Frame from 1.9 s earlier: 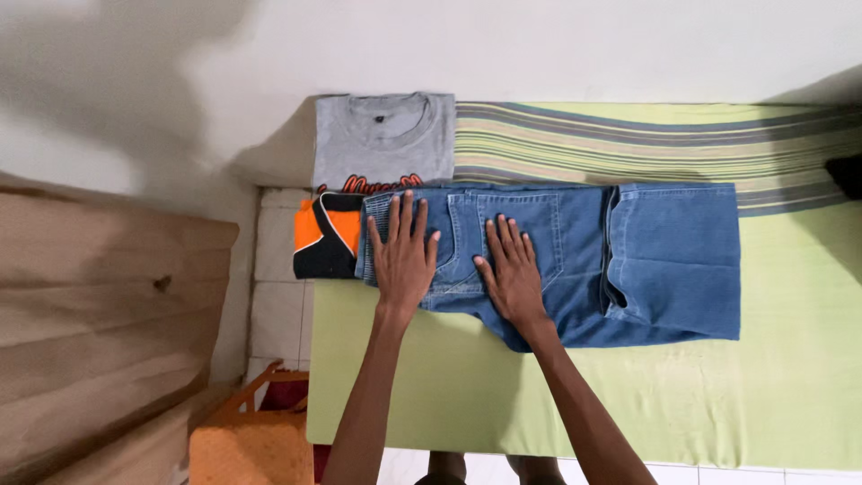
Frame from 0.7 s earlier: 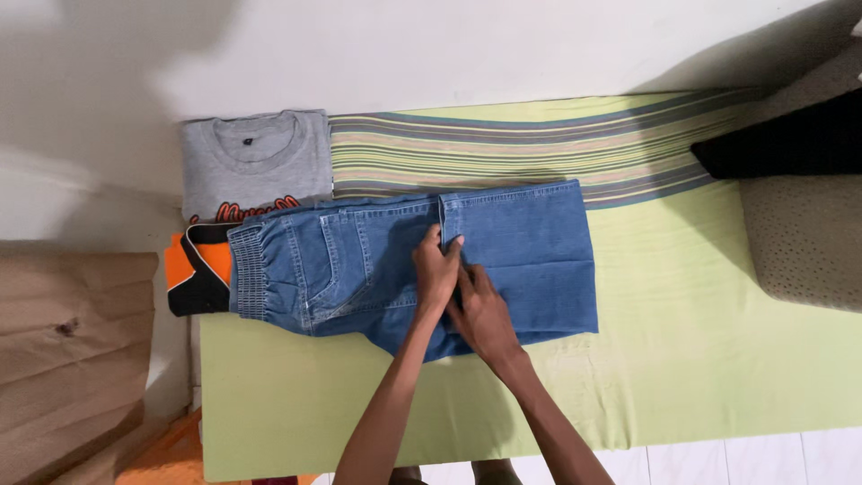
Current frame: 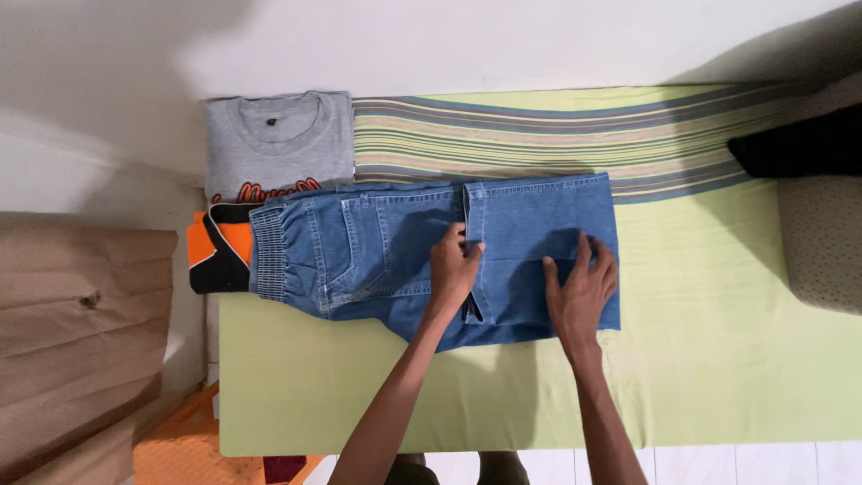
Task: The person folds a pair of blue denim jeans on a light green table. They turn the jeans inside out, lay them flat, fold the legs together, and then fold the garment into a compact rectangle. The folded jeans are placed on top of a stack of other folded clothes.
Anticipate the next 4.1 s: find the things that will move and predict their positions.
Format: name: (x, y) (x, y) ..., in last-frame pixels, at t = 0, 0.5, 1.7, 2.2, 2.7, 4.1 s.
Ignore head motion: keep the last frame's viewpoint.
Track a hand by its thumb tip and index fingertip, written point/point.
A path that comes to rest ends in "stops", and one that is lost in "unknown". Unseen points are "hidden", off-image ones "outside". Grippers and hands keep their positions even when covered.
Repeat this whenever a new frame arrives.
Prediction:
blue denim jeans: (434, 256) (433, 258) (380, 275) (355, 275) (367, 269) (516, 266)
left hand: (481, 246)/(473, 235) (479, 258)/(482, 222) (317, 238)/(330, 227) (284, 232)/(274, 215) (304, 239)/(288, 248) (469, 241)/(470, 205)
right hand: (545, 260)/(578, 237) (583, 254)/(629, 236) (304, 279)/(306, 258) (325, 263)/(326, 227) (421, 248)/(474, 224) (487, 245)/(496, 209)

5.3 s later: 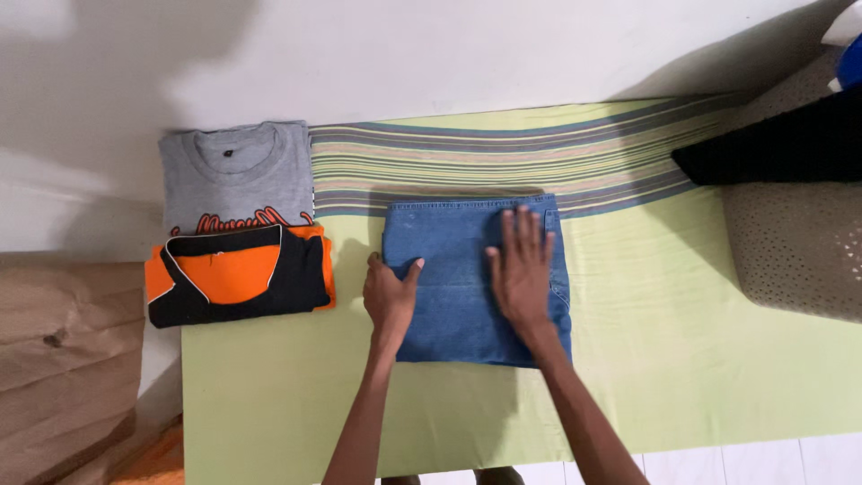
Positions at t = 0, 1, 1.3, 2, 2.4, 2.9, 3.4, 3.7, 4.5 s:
blue denim jeans: (475, 280) (519, 278) (527, 274) (549, 276) (549, 274) (538, 269) (541, 267) (532, 268) (512, 247)
left hand: (423, 260)/(379, 255) (517, 259)/(477, 247) (532, 266)/(482, 237) (551, 266)/(559, 228) (565, 235)/(584, 202) (552, 224)/(564, 192) (554, 217)/(565, 187) (555, 228)/(513, 185) (474, 244)/(480, 199)
right hand: (491, 250)/(510, 213) (533, 234)/(495, 222) (536, 230)/(490, 228) (562, 252)/(587, 248) (554, 257)/(579, 231) (552, 257)/(581, 226) (544, 284)/(572, 251) (542, 286)/(587, 261) (522, 243)/(531, 205)

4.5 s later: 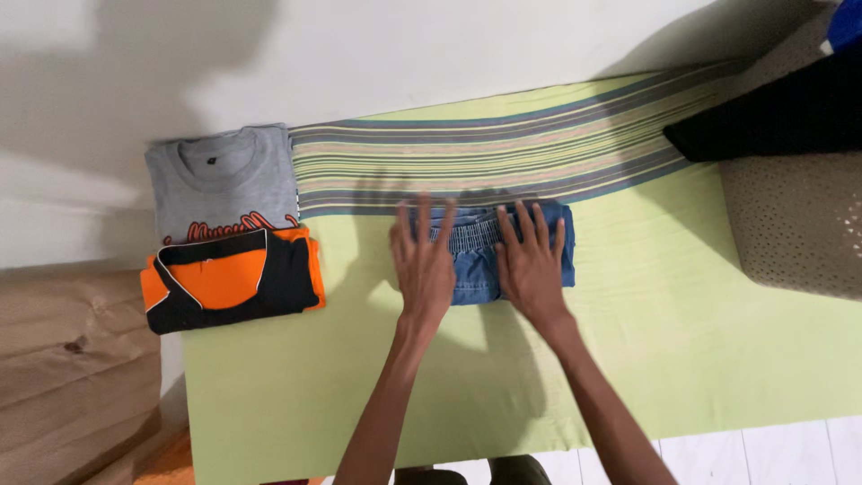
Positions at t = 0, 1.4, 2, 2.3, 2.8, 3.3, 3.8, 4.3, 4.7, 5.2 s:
blue denim jeans: (482, 253) (482, 264) (481, 260) (435, 289) (294, 362) (250, 372) (249, 369) (249, 369) (249, 369) (259, 373)
left hand: (447, 251)/(449, 206) (446, 245)/(436, 213) (448, 248)/(408, 256) (392, 282)/(367, 285) (249, 360)/(235, 359) (211, 366)/(205, 368) (254, 346)/(239, 320) (255, 343)/(224, 314) (230, 354)/(202, 327) (232, 354)/(181, 342)
right hand: (493, 248)/(500, 211) (495, 250)/(570, 231) (507, 255)/(574, 226) (466, 279)/(533, 239) (324, 350)/(386, 300) (275, 354)/(331, 312) (253, 362)/(261, 325) (259, 353)/(273, 316) (248, 376)/(252, 336) (285, 358)/(331, 317)

